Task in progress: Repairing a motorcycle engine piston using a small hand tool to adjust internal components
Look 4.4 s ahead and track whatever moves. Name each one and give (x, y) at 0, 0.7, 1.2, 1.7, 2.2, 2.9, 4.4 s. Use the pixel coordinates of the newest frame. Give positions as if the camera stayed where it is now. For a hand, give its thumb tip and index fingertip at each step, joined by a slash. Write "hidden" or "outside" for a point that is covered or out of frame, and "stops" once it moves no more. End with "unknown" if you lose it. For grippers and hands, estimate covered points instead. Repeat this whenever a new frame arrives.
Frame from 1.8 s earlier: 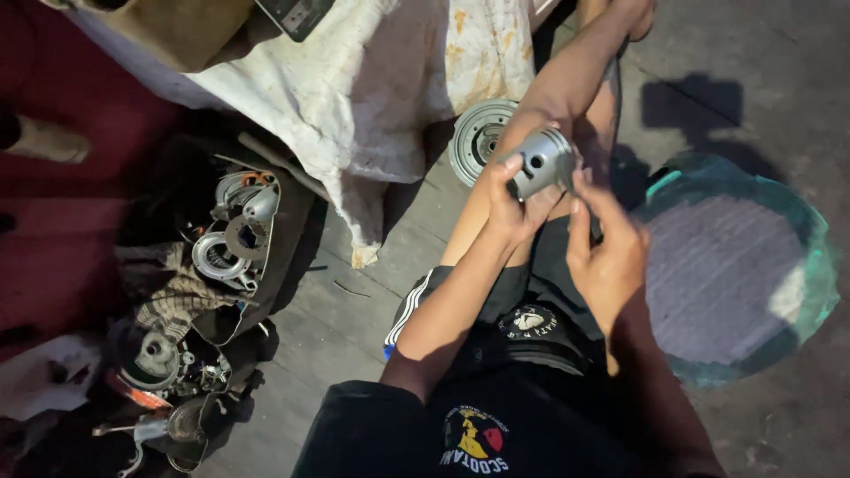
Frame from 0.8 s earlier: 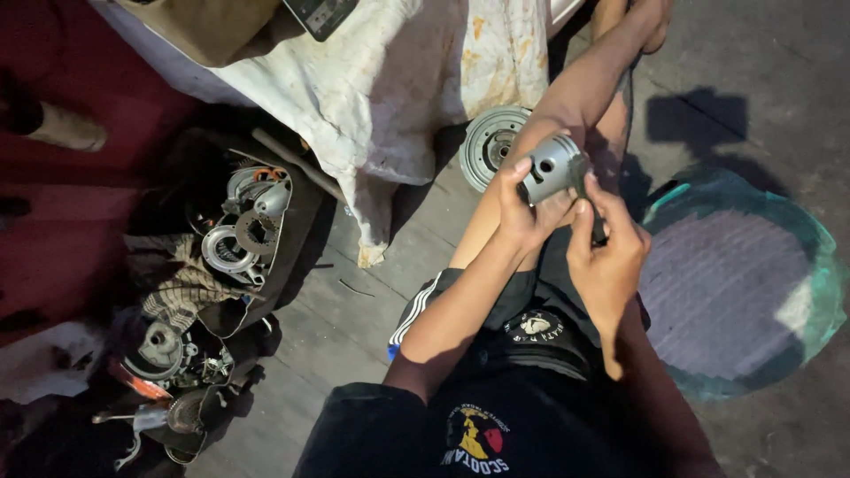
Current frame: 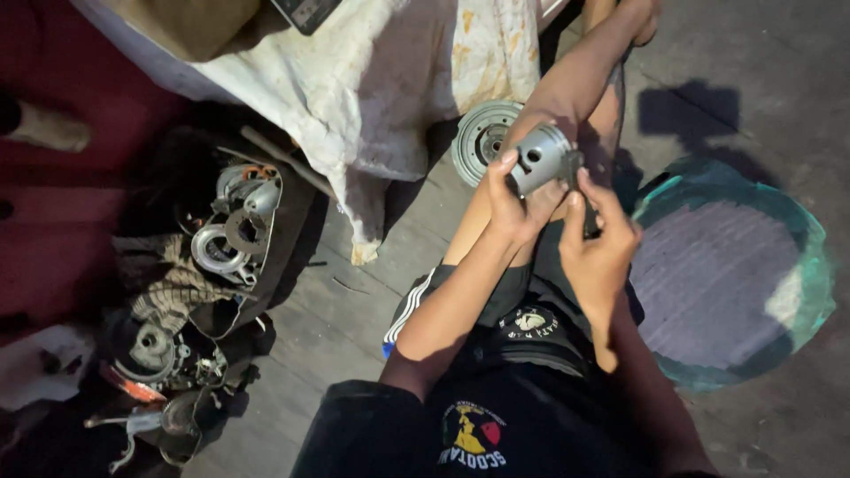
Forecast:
silver metal piston: (538, 159) (540, 159) (537, 162) (535, 156) (540, 160) (547, 159) (565, 164)
small dark hand tool: (579, 187) (584, 187) (578, 205) (578, 184) (583, 190) (587, 184) (602, 200)
left hand: (516, 138)/(548, 133) (515, 147)/(553, 134) (507, 154)/(559, 141) (503, 146)/(548, 134) (510, 148)/(548, 138) (521, 146)/(557, 128) (582, 150)/(576, 131)
right hand: (579, 195)/(575, 182) (582, 194)/(577, 182) (577, 205)/(575, 190) (578, 185)/(573, 172) (582, 190)/(577, 177) (587, 186)/(586, 171) (605, 211)/(612, 190)

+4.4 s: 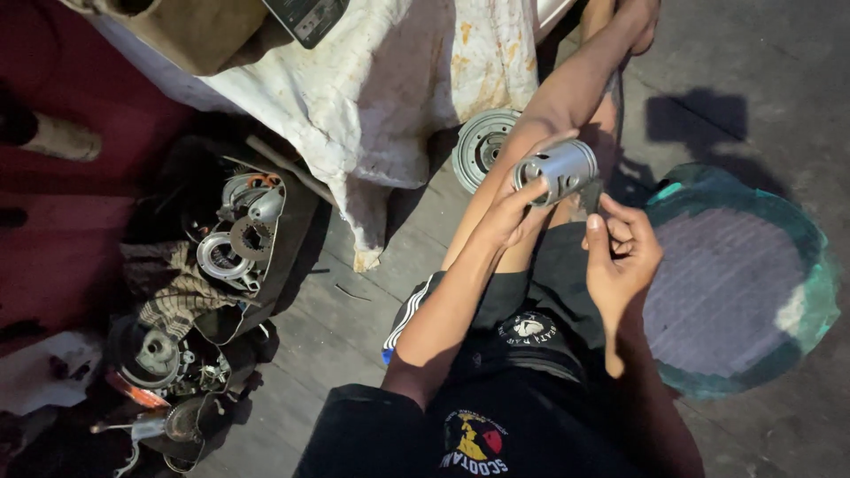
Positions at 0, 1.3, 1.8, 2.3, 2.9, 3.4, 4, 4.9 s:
silver metal piston: (555, 171) (529, 174) (529, 179) (539, 181) (554, 185) (551, 181) (559, 167) (550, 168)
small dark hand tool: (594, 207) (557, 226) (540, 232) (537, 237) (576, 225) (564, 227) (589, 204) (569, 225)
left hand: (571, 157)/(565, 140) (531, 159)/(549, 131) (529, 164)/(544, 134) (552, 180)/(562, 136) (578, 189)/(582, 145) (575, 189)/(577, 142) (558, 144)/(565, 143) (525, 161)/(563, 127)
right hand: (597, 218)/(604, 198) (544, 221)/(543, 216) (528, 230)/(526, 225) (532, 240)/(528, 236) (570, 227)/(573, 224) (557, 227)/(559, 223) (585, 208)/(588, 210) (563, 224)/(563, 212)

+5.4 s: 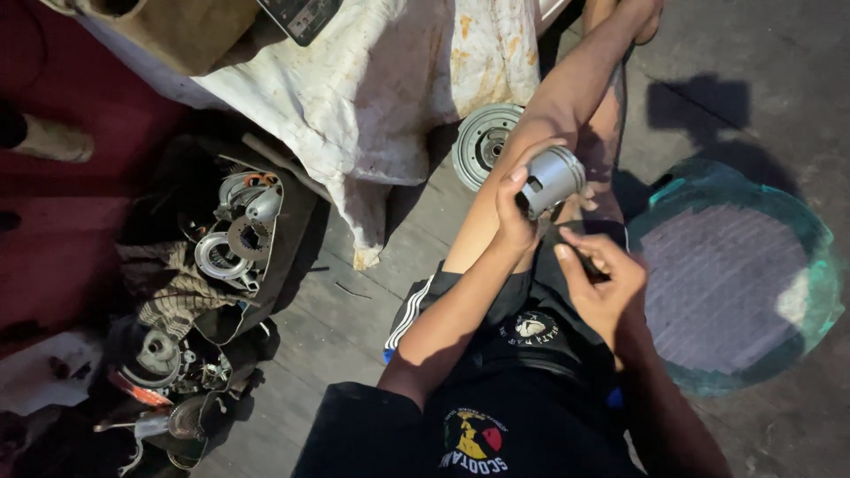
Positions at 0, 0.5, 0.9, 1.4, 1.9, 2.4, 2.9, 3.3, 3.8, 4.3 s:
small dark hand tool: (568, 244) (610, 204) (558, 231) (565, 229) (590, 210) (595, 208) (603, 203) (559, 235) (573, 231) (598, 214)
right hand: (555, 245)/(559, 236) (607, 207)/(606, 197) (548, 230)/(550, 223) (554, 229)/(558, 224) (588, 216)/(587, 211) (595, 210)/(592, 206) (601, 205)/(598, 196) (550, 233)/(551, 227) (565, 227)/(565, 225) (591, 213)/(592, 210)

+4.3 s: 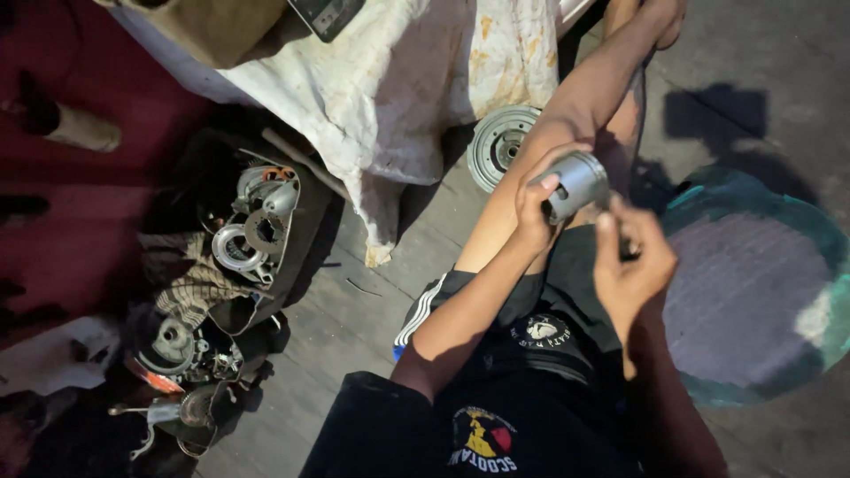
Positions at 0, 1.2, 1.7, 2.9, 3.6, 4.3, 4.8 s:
silver metal piston: (574, 186) (564, 180) (562, 179) (557, 177) (541, 181) stops
small dark hand tool: (612, 216) (605, 194) (599, 225) (573, 221) (579, 215) (553, 232) (545, 233)
left hand: (553, 177)/(582, 139) (544, 172)/(576, 134) (537, 173)/(576, 136) (538, 165)/(574, 131) (510, 161)/(554, 141) (513, 152)/(551, 139) (511, 148)/(559, 140)
right hand: (605, 216)/(607, 212) (608, 196)/(605, 183) (597, 230)/(597, 212) (568, 222)/(568, 209) (575, 215)/(573, 201) (550, 228)/(545, 220) (539, 233)/(538, 221)

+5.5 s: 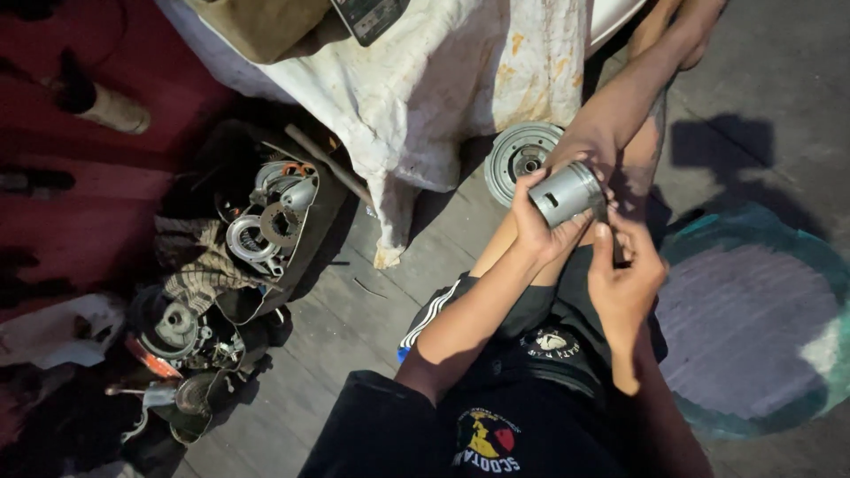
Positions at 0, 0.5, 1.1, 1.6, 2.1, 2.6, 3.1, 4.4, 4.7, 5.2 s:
small dark hand tool: (607, 227) (607, 225) (609, 227) (595, 232) (592, 234) (573, 242) (569, 242) (596, 234) (578, 241) (593, 230)
left hand: (546, 168)/(570, 167) (546, 165)/(582, 154) (550, 166)/(577, 162) (545, 164)/(579, 161) (544, 167)/(585, 156) (542, 165)/(581, 160) (537, 161)/(582, 154) (535, 160)/(589, 158) (540, 157)/(578, 167) (537, 160)/(580, 161)
right hand: (606, 227)/(605, 213) (595, 230)/(594, 222) (607, 229)/(606, 213) (587, 235)/(589, 224) (588, 236)/(590, 225) (567, 241)/(566, 230) (563, 242)/(562, 231) (589, 232)/(587, 224) (570, 240)/(570, 227) (586, 228)/(586, 221)

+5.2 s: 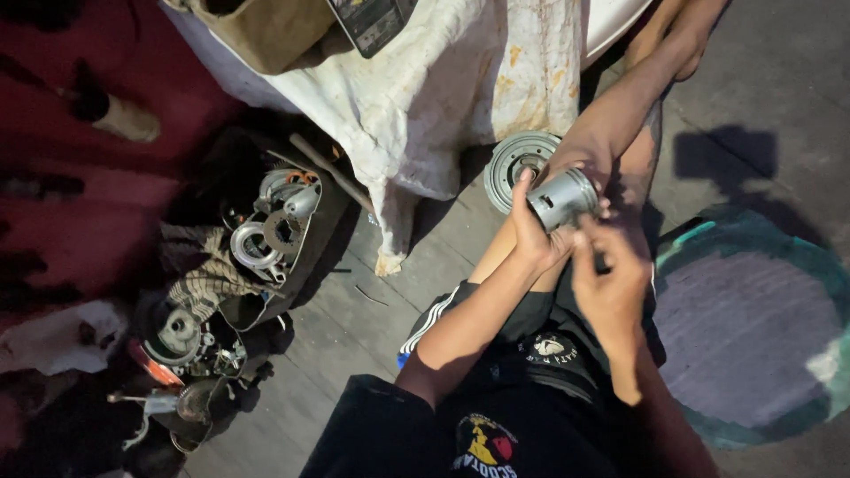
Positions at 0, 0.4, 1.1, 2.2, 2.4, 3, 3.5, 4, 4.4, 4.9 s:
small dark hand tool: (587, 236) (590, 239) (566, 247) (592, 235) (581, 246) (597, 238) (599, 239) (588, 242) (596, 241) (608, 231)
right hand: (580, 234)/(580, 227) (585, 237)/(588, 227) (563, 247)/(563, 234) (586, 232)/(586, 224) (572, 243)/(574, 232) (592, 236)/(590, 226) (593, 234)/(592, 230) (583, 242)/(582, 232) (588, 238)/(585, 233) (604, 232)/(604, 218)

